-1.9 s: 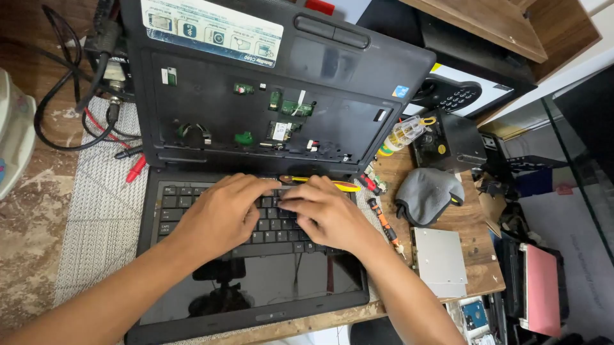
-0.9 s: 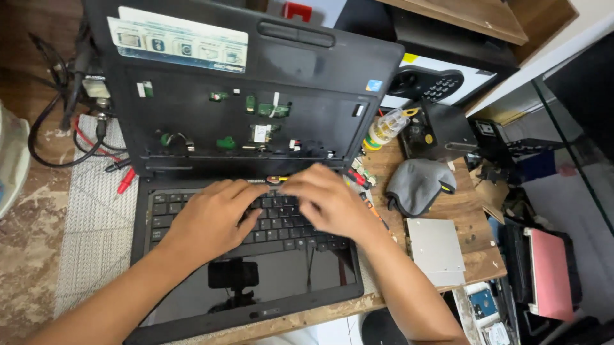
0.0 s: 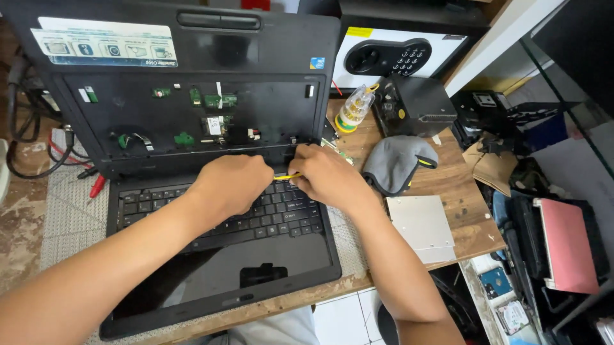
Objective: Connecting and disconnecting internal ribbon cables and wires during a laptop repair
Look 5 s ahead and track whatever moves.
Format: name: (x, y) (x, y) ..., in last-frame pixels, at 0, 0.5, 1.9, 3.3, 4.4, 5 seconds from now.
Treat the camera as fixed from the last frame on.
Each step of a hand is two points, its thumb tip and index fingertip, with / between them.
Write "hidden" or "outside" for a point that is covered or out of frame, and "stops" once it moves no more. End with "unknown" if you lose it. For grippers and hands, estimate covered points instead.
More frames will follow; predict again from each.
small yellow-handled brush: (288, 176) (295, 181) (293, 190) (279, 186) (236, 189) (233, 184)
small black keycap: hidden hidden hidden (247, 181) (227, 180) (226, 180)
left hand: (241, 193)/(239, 195) (246, 188)/(245, 186) (253, 190)/(252, 184) (237, 182)/(246, 175) (217, 177)/(227, 165) (216, 179)/(224, 164)
right hand: (298, 183)/(298, 180) (300, 184)/(299, 180) (302, 185)/(293, 179) (295, 175)/(288, 178) (270, 191)/(272, 196) (272, 186)/(274, 192)

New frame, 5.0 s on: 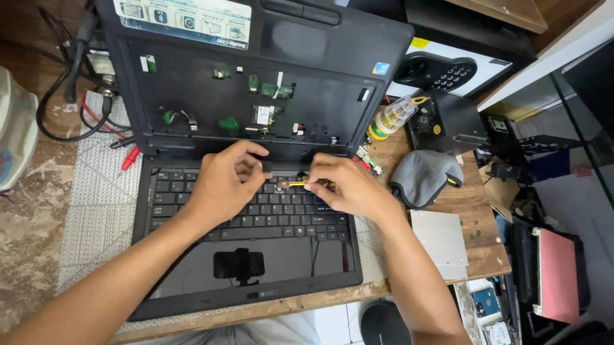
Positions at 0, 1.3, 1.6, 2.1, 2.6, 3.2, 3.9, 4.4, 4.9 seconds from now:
small yellow-handled brush: (305, 184) (287, 169) (285, 174) (298, 161) (290, 163) (290, 172) (285, 174) (285, 173) (285, 165)
left hand: (258, 170)/(267, 156) (259, 170)/(270, 156) (268, 179)/(270, 157) (266, 177)/(268, 144) (265, 175)/(269, 150) (267, 175)/(267, 155) (265, 174)/(263, 157) (267, 168)/(266, 146) (268, 166)/(265, 136)
right hand: (311, 185)/(313, 191) (292, 170)/(289, 174) (286, 175)/(286, 180) (306, 165)/(303, 170) (298, 167)/(295, 172) (288, 174)/(287, 177) (286, 173)/(284, 177) (285, 175)/(284, 180) (284, 166)/(286, 171)

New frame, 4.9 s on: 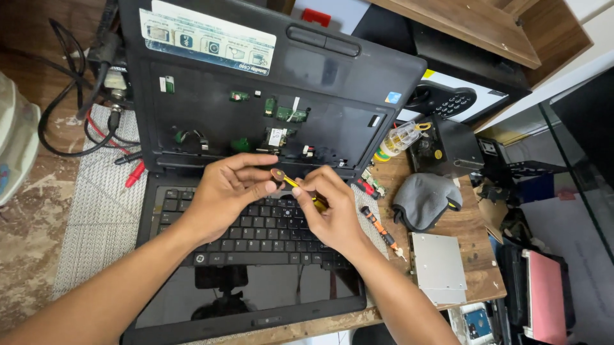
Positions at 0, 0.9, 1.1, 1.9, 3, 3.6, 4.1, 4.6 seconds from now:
small yellow-handled brush: (298, 188) (295, 193) (296, 192) (322, 181) (335, 191) stops
small black keycap: (276, 182) (276, 180) (277, 178) (282, 185) (291, 195) (295, 204) (294, 203) (294, 208)
left hand: (280, 187)/(278, 157) (279, 185)/(273, 158) (274, 181)/(269, 154) (281, 192)/(278, 162) (287, 204)/(289, 181) (289, 209)/(290, 179) (289, 208)/(291, 177) (285, 206)/(293, 176)
right hand: (296, 188)/(298, 193) (296, 195)/(300, 201) (296, 192)/(298, 199) (325, 180)/(327, 185) (294, 203)/(291, 188) (292, 209)/(289, 196) (292, 209)/(288, 194) (298, 210)/(288, 197)

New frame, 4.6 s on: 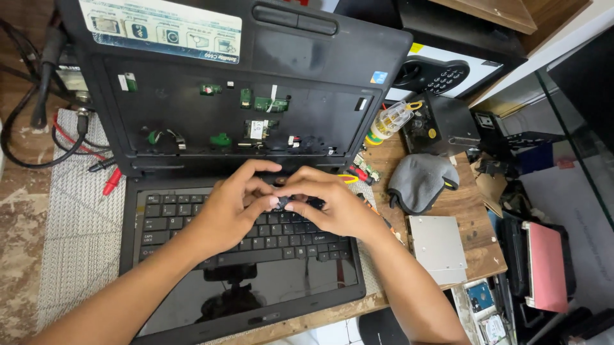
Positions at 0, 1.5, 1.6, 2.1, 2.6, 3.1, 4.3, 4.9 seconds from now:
small yellow-handled brush: (344, 178) (344, 178) (344, 178) (344, 178) (344, 178) (344, 178) (279, 179) (301, 187)
black laptop keyboard: (245, 230) (245, 230) (245, 230) (245, 230) (245, 230) (250, 238) (191, 236) (197, 234)
left hand: (273, 201)/(279, 169) (262, 186)/(269, 174) (261, 185)/(269, 173) (262, 186)/(270, 175) (264, 186)/(274, 178) (275, 274)/(285, 191) (224, 223)/(226, 215) (237, 216)/(237, 219)
right hand: (286, 204)/(274, 192) (293, 215)/(278, 213) (294, 214)/(279, 212) (299, 214)/(282, 215) (303, 221)/(284, 217) (303, 203)/(288, 209) (287, 187)/(288, 183) (310, 193)/(313, 192)

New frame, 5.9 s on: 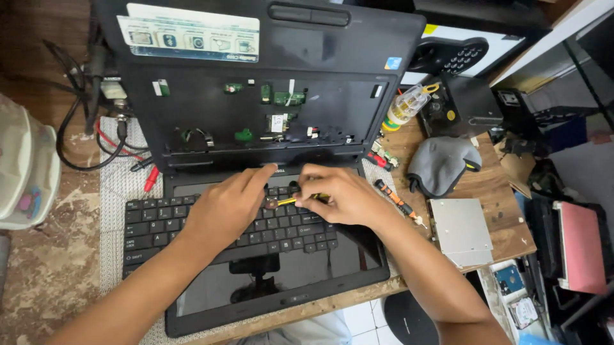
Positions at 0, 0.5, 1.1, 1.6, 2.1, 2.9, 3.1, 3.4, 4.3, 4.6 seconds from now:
small yellow-handled brush: (295, 199) (295, 200) (296, 198) (301, 178) (294, 173) (296, 165) (297, 174) (295, 177) (302, 167) (288, 175)
left hand: (255, 186)/(271, 169) (258, 189)/(272, 173) (257, 186)/(273, 168) (256, 177)/(264, 160) (270, 188)/(269, 162) (268, 184)/(270, 162) (265, 184)/(266, 155) (267, 185)/(268, 156) (262, 183)/(268, 156) (269, 186)/(275, 162)
right hand: (300, 204)/(310, 208) (302, 201)/(310, 208) (299, 202)/(308, 206) (305, 178)/(313, 186) (301, 175)/(301, 181) (305, 168)/(307, 179) (308, 175)/(312, 188) (306, 176)/(311, 189) (311, 171)/(312, 177) (299, 177)/(299, 185)

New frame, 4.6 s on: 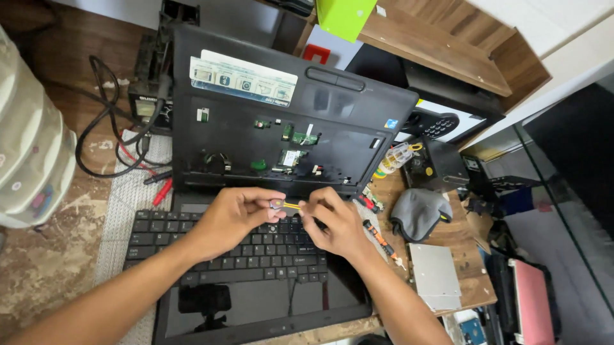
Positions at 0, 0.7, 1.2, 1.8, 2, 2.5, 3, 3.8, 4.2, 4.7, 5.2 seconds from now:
small yellow-handled brush: (296, 206) (298, 212) (307, 203) (339, 208) stops
small black keycap: (274, 207) (276, 206) (280, 211) (283, 220) (284, 221) (272, 230) (267, 225) (275, 228) (274, 231) (274, 230) (274, 225)
left hand: (277, 214)/(284, 193) (281, 217)/(278, 194) (276, 215)/(281, 203) (276, 221)/(282, 224) (266, 218)/(280, 223) (254, 220)/(264, 226) (248, 221)/(258, 225) (244, 234)/(259, 235) (241, 237)/(257, 237) (242, 237)/(251, 240) (241, 228)/(256, 231)
right hand: (305, 209)/(304, 216) (303, 213)/(306, 218) (312, 204)/(308, 207) (283, 225)/(283, 217) (286, 223)/(285, 217) (288, 225)/(278, 232) (293, 214)/(285, 217) (300, 229)/(279, 233) (299, 235)/(280, 237) (296, 233)/(281, 239) (300, 229)/(285, 232)

